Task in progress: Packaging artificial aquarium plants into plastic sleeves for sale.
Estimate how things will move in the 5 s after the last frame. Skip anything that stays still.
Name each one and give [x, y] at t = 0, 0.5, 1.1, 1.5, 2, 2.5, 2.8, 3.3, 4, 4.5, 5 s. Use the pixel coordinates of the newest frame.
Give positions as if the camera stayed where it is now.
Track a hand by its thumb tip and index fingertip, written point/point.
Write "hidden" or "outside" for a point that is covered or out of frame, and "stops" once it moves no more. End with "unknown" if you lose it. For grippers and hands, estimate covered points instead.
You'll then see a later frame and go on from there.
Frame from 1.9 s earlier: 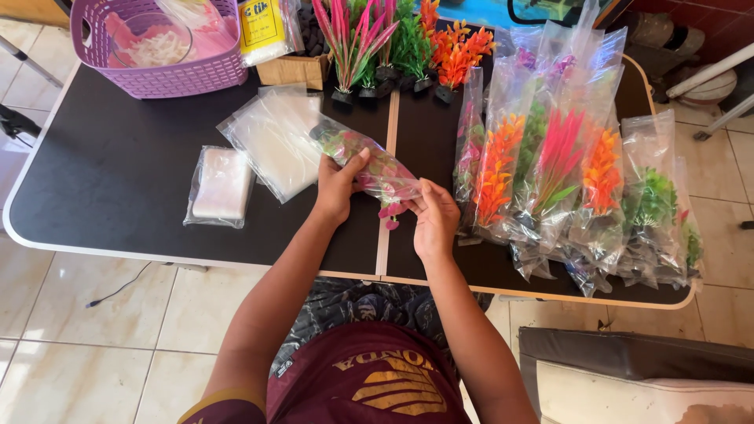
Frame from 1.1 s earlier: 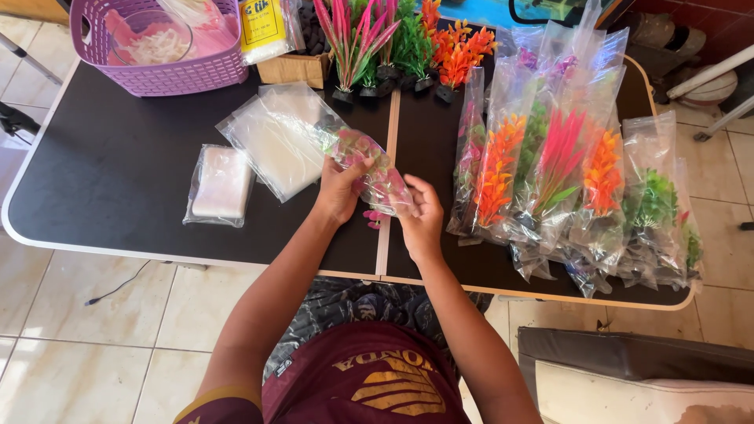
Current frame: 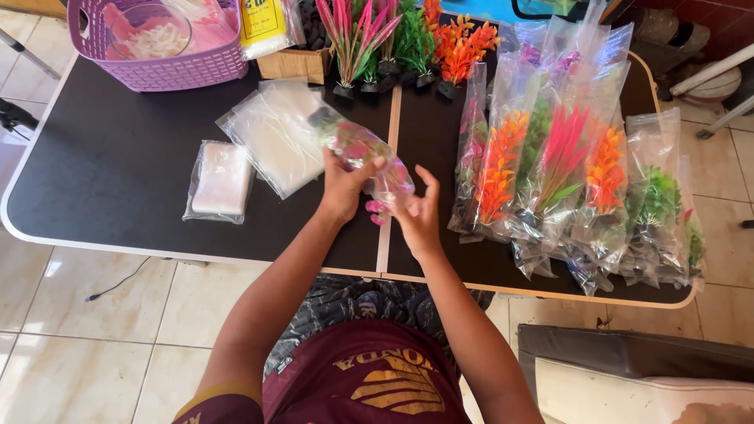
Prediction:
pink and green artificial plant in clear plastic sleeve: [365, 153] [363, 152] [367, 154] [370, 155] [366, 155] [365, 154] [383, 159] [362, 162] [368, 156] [370, 154] [362, 152]
left hand: [383, 161]/[351, 142] [396, 178]/[356, 141] [402, 189]/[350, 134] [404, 198]/[347, 139] [363, 151]/[346, 131] [367, 150]/[364, 135] [391, 174]/[390, 163] [332, 130]/[361, 133] [326, 128]/[338, 125] [346, 143]/[337, 138] [387, 177]/[348, 140]
right hand: [387, 199]/[417, 164] [401, 196]/[426, 169] [403, 190]/[428, 174] [399, 192]/[411, 177] [388, 198]/[395, 196] [382, 199]/[391, 184] [389, 194]/[398, 190] [394, 198]/[391, 190] [412, 186]/[412, 182] [422, 186]/[420, 171] [403, 192]/[410, 187]

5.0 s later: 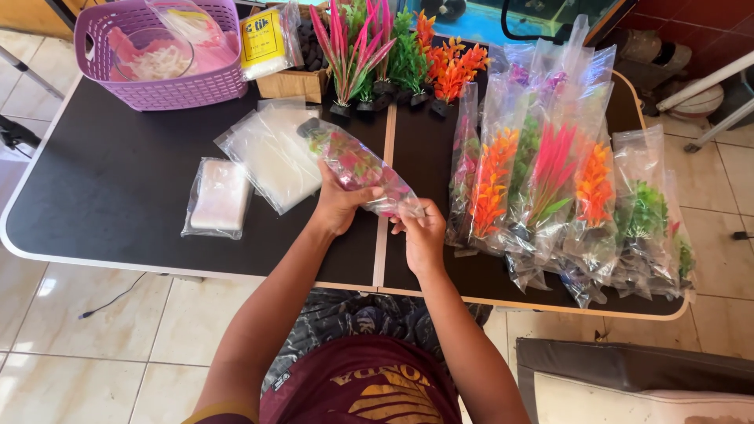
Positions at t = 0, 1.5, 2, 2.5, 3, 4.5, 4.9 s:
pink and green artificial plant in clear plastic sleeve: [359, 168] [361, 176] [374, 183] [366, 178] [365, 181] [353, 183] [332, 188]
left hand: [384, 192]/[346, 157] [349, 152]/[334, 152] [335, 154]/[355, 145] [321, 146]/[356, 141] [380, 192]/[363, 155] [293, 141]/[305, 129] [264, 144]/[280, 140]
right hand: [400, 207]/[407, 202] [387, 213]/[392, 205] [438, 217]/[441, 207] [396, 212]/[406, 203] [382, 218]/[395, 202] [416, 212]/[429, 189] [388, 225]/[400, 200]

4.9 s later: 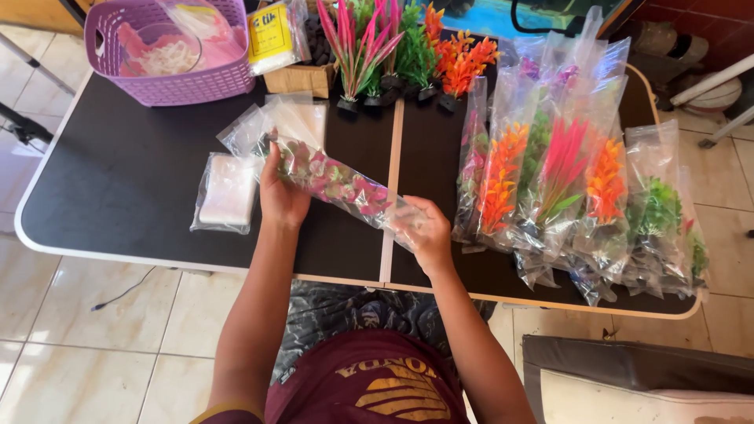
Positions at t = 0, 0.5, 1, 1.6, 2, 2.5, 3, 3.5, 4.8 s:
pink and green artificial plant in clear plastic sleeve: [337, 185] [335, 197] [344, 193] [355, 206] [363, 216] [363, 217] [374, 222] [375, 218] [403, 179]
left hand: [270, 141]/[285, 137] [271, 175]/[265, 170] [274, 179]/[262, 175] [279, 194]/[273, 184] [288, 199]/[287, 197] [284, 198]/[285, 198] [289, 206]/[290, 189] [358, 216]/[347, 186] [371, 221]/[363, 189]
right hand: [393, 222]/[406, 197] [430, 204]/[433, 194] [432, 209]/[426, 211] [462, 211]/[449, 216] [468, 211]/[456, 220] [470, 209]/[461, 209] [488, 215]/[475, 226] [463, 208]/[459, 216] [466, 224]/[488, 211]

